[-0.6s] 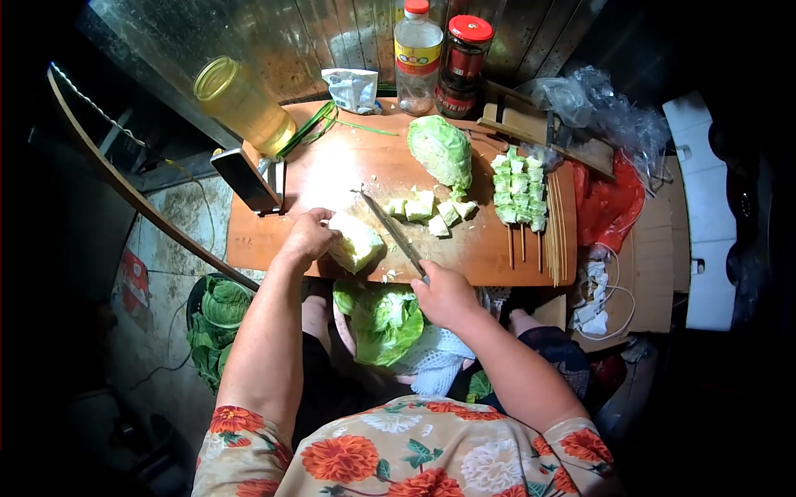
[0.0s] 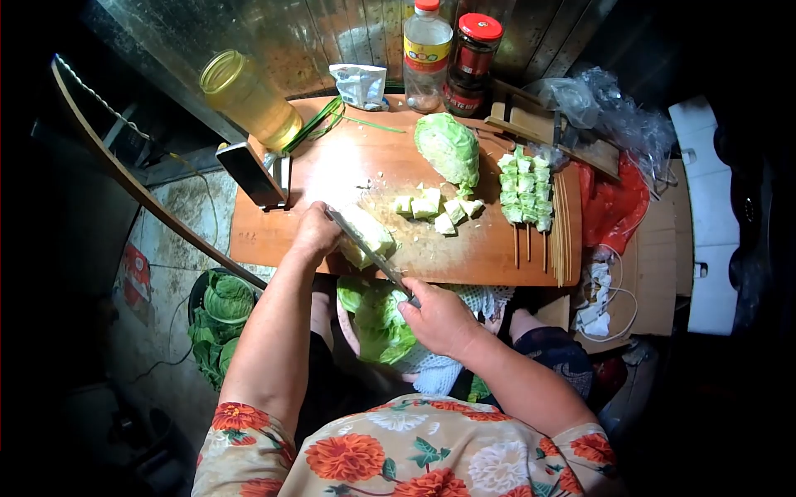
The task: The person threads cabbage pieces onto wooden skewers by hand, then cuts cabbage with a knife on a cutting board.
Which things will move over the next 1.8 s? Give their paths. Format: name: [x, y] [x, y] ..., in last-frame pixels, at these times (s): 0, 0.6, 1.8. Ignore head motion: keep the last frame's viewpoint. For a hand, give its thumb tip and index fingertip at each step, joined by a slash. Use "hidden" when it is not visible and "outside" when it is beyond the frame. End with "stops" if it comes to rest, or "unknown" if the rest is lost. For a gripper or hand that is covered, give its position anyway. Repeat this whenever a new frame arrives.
pale cut cabbage wedge: [364, 237] [371, 256] [372, 253]
left hand: [348, 228]/[338, 218] [360, 266]/[350, 264] [367, 250]/[359, 243]

